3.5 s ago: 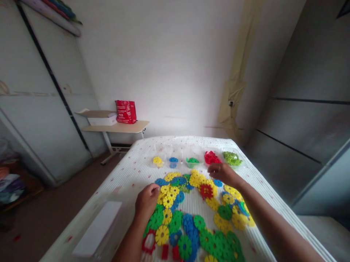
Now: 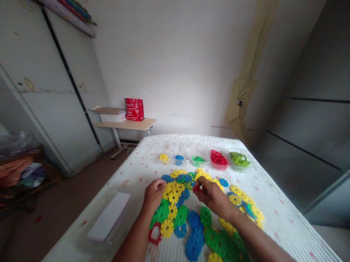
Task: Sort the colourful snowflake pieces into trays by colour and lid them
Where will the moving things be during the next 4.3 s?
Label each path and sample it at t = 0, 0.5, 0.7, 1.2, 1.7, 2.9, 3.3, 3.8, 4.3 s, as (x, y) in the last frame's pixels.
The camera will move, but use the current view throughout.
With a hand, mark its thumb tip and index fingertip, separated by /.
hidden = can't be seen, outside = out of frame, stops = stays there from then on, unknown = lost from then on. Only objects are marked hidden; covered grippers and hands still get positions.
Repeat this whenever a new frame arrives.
small red connector pieces: (196, 189) (223, 158) hidden hidden hidden hidden hidden hidden hidden
red open frame piece: (155, 233) (155, 233) (155, 233) (155, 233) (155, 233) (179, 235) (198, 206) (226, 152) hidden
left hand: (165, 184)/(167, 185) (168, 185)/(171, 185) (171, 186)/(173, 184) (172, 182)/(173, 180) (179, 172)/(180, 171) (162, 199)/(164, 200) (162, 199)/(164, 200) (165, 199)/(166, 202) (166, 200)/(168, 202)
right hand: (198, 192)/(199, 192) (223, 160)/(223, 159) (223, 151)/(223, 150) (214, 182)/(212, 185) (205, 213)/(203, 217) (171, 239)/(177, 240) (191, 205)/(190, 212) (222, 151)/(222, 152) (201, 172)/(196, 170)

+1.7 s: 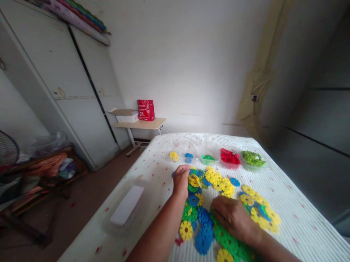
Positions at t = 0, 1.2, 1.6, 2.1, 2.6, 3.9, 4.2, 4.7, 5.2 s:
red open frame piece: (179, 240) (182, 224) (196, 199) (235, 150) hidden hidden hidden hidden hidden
left hand: (188, 169)/(189, 168) (172, 193)/(174, 194) (173, 193)/(174, 194) (175, 193)/(177, 196) (176, 194)/(178, 197) (174, 195)/(178, 195) stops
right hand: (215, 209)/(213, 213) (181, 230)/(187, 232) (200, 201)/(199, 207) (232, 149)/(233, 150) (210, 169)/(205, 167) (199, 191)/(196, 188) (189, 205)/(182, 195) (214, 186)/(213, 190) (204, 175)/(201, 169)

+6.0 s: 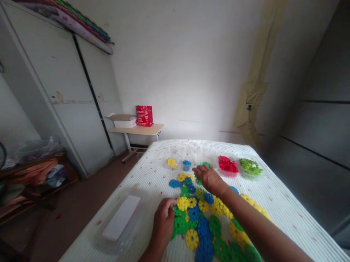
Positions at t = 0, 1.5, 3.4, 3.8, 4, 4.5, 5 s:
lime green leafy piece: (200, 194) (209, 196) (246, 159) (247, 162) hidden hidden hidden
right hand: (200, 176)/(192, 171) (219, 202)/(210, 185) (247, 161)/(246, 157) (248, 164)/(245, 161) (255, 188)/(251, 186) outside/(251, 221) (219, 220)/(212, 197)

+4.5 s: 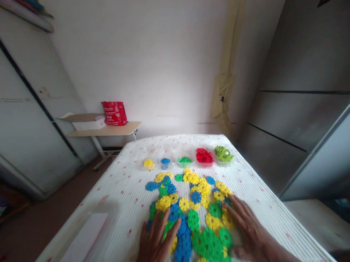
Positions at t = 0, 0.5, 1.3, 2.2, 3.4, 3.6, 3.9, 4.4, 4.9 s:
pile of colourful snowflake pieces: (190, 214) (188, 208) (184, 210) (183, 217) stops
small yellow snowflake piece: hidden hidden hidden (157, 193) (156, 191) (149, 181) (148, 161) (151, 163) hidden
left hand: (168, 245)/(177, 221) (187, 237)/(189, 207) (161, 180)/(160, 174) (154, 184)/(158, 181) (152, 194)/(158, 189) (147, 181)/(151, 180) (147, 161)/(148, 159) (147, 179)/(149, 176) (147, 189)/(150, 186)
right hand: (233, 253)/(225, 207) (196, 214)/(189, 193) (195, 184)/(195, 177) (187, 178)/(183, 178) (202, 180)/(199, 179) (202, 179)/(199, 179) (202, 179)/(199, 179) (201, 180)/(198, 180) (195, 184)/(191, 185)

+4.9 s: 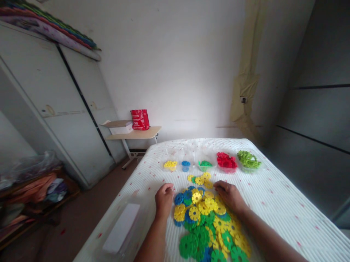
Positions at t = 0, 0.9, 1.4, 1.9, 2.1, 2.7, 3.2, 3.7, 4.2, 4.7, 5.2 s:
small green snowflake piece: hidden hidden hidden (210, 213) (209, 212) (207, 212) (212, 176) hidden hidden hidden hidden
small blue snowflake piece: (179, 199) (179, 199) (179, 199) (179, 199) (179, 199) (179, 199) (179, 199) (179, 199) (177, 198) (175, 191) (176, 167)
left hand: (171, 188)/(174, 186) (172, 190)/(173, 187) (171, 189)/(173, 187) (171, 189)/(173, 187) (171, 189)/(174, 187) (171, 189)/(173, 187) (171, 189)/(174, 187) (174, 190)/(176, 187) (177, 204)/(181, 193) (176, 195)/(177, 187) (179, 168)/(177, 165)
right hand: (217, 188)/(213, 189) (236, 227)/(228, 217) (227, 210)/(224, 211) (216, 214)/(213, 214) (212, 216)/(210, 213) (212, 218)/(210, 213) (211, 171)/(211, 169) (217, 174)/(216, 174) (226, 189)/(225, 190) stops

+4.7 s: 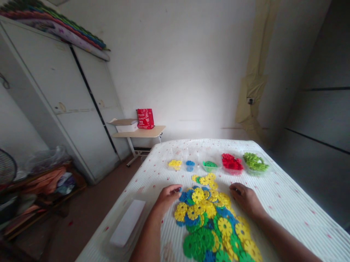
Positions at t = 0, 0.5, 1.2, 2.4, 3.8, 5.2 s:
small blue snowflake piece: (179, 190) (181, 166) hidden hidden hidden hidden
left hand: (180, 194)/(182, 186) (184, 167)/(182, 164) (178, 184)/(180, 181) (175, 188)/(177, 185) (189, 196)/(184, 193) (183, 198)/(185, 190)
right hand: (232, 191)/(230, 192) (232, 191)/(229, 192) (230, 189)/(225, 187) (197, 180)/(194, 173) (232, 188)/(229, 190) (232, 189)/(229, 191)

